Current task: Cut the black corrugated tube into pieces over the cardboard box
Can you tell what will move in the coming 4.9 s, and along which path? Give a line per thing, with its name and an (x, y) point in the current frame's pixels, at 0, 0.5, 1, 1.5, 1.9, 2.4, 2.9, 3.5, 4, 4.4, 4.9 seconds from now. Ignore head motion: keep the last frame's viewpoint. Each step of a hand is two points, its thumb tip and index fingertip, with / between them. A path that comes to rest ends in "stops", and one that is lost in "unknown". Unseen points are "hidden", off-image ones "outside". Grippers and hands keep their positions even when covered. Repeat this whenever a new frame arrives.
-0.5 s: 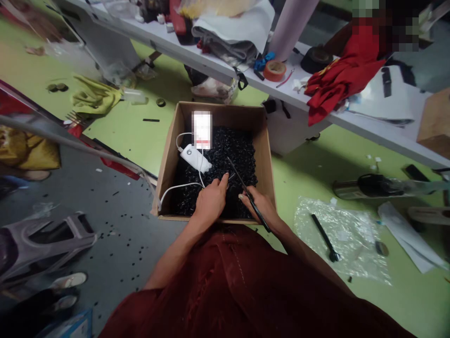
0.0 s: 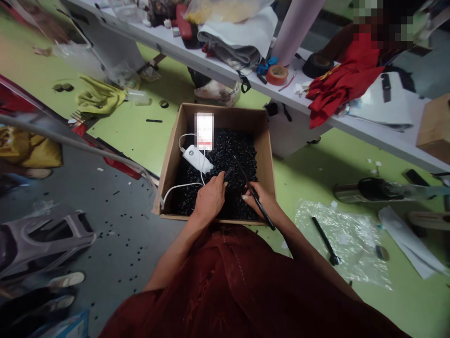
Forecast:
long black corrugated tube: (218, 192) (219, 194) (219, 194) (219, 193) (217, 193) (217, 193) (218, 193) (218, 193) (220, 195) (208, 213) (216, 216)
left hand: (225, 184)/(223, 172) (227, 185)/(226, 173) (226, 185)/(225, 173) (227, 186)/(225, 174) (225, 182)/(223, 172) (226, 183)/(225, 174) (226, 183)/(226, 174) (226, 184)/(226, 176) (227, 187)/(227, 179) (230, 191)/(235, 178) (232, 188)/(235, 183)
right hand: (243, 197)/(245, 187) (241, 202)/(244, 187) (241, 198)/(241, 193) (242, 197)/(243, 197) (245, 196)/(245, 191) (239, 202)/(240, 189) (239, 198)/(239, 192) (242, 200)/(243, 199) (245, 201)/(244, 200) (248, 194)/(249, 195) (248, 194)/(249, 194)

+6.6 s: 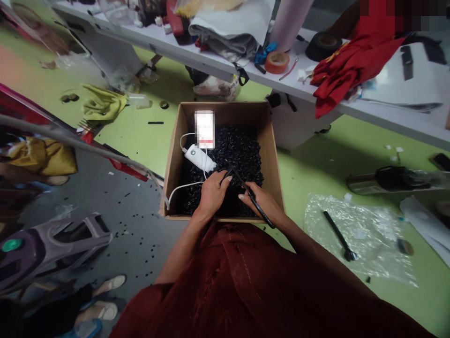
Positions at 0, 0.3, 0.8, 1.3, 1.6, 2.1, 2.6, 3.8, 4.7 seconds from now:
large black-handled scissors: (250, 194) (248, 192) (250, 194) (249, 193) (250, 191) (255, 185) (252, 185) (248, 190) (250, 190)
long black corrugated tube: (214, 205) (215, 205) (212, 210) (211, 214) (211, 213) (213, 206) (210, 211) (213, 210) (215, 213)
right hand: (241, 196)/(241, 188) (239, 195)/(240, 187) (241, 194)/(240, 191) (242, 195)/(242, 193) (243, 193)/(244, 194) (247, 188)/(247, 189) (245, 189)/(245, 186) (239, 194)/(238, 187) (242, 194)/(243, 195)

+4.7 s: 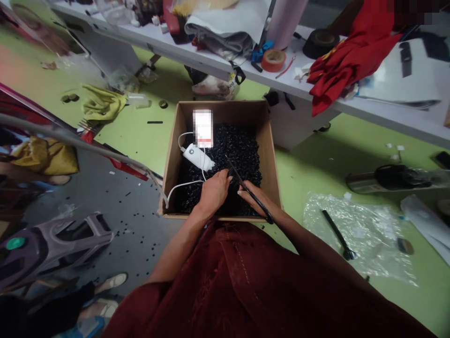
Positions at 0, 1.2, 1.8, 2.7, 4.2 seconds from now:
long black corrugated tube: (212, 211) (208, 208) (204, 209) stops
left hand: (230, 178)/(229, 174) (227, 177)/(226, 173) (224, 169)/(227, 168) (229, 171)/(232, 168) (232, 175)/(234, 175)
right hand: (239, 192)/(241, 193) (244, 186)/(244, 188) (240, 190)/(241, 180) (239, 190)/(238, 184) (245, 185)/(245, 186)

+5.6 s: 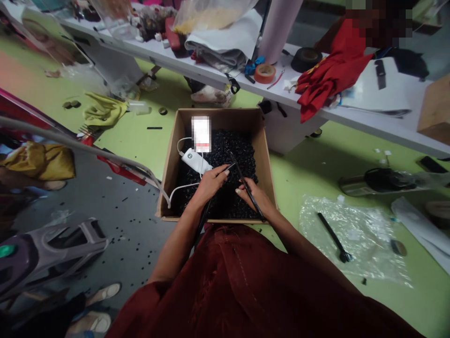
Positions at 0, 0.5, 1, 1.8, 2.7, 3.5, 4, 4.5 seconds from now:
left hand: (229, 172)/(231, 166) (229, 173)/(233, 168) (228, 174)/(232, 169) (229, 170)/(230, 172) (230, 172)/(232, 171) (232, 177)/(234, 180) (230, 180)/(229, 186) (227, 180)/(225, 186)
right hand: (237, 191)/(239, 181) (239, 188)/(239, 184) (241, 190)/(241, 190) (241, 187)/(242, 186) (236, 192)/(239, 183) (240, 192)/(239, 189) (241, 193)/(240, 193) (240, 193)/(239, 195)

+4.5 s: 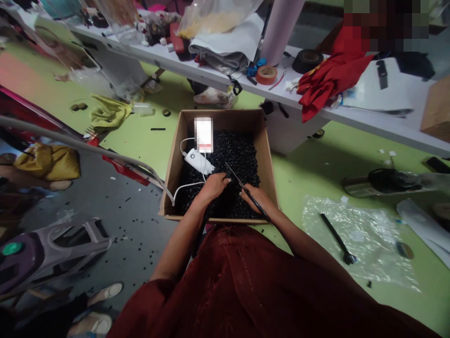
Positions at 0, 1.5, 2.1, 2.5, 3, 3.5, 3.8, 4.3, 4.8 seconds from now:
left hand: (229, 180)/(227, 186) (232, 168)/(233, 165) (229, 167)/(231, 162) (233, 170)/(236, 168) (234, 171)/(237, 175) (232, 172)/(234, 176) (233, 173)/(234, 173) (235, 170)/(236, 171) (234, 170)/(236, 170)
right hand: (242, 193)/(241, 195) (242, 185)/(241, 181) (239, 189)/(241, 179) (239, 189)/(240, 181) (241, 189)/(241, 186) (241, 190)/(243, 191) (243, 187)/(244, 188) (241, 188)/(241, 182) (240, 189)/(240, 182)

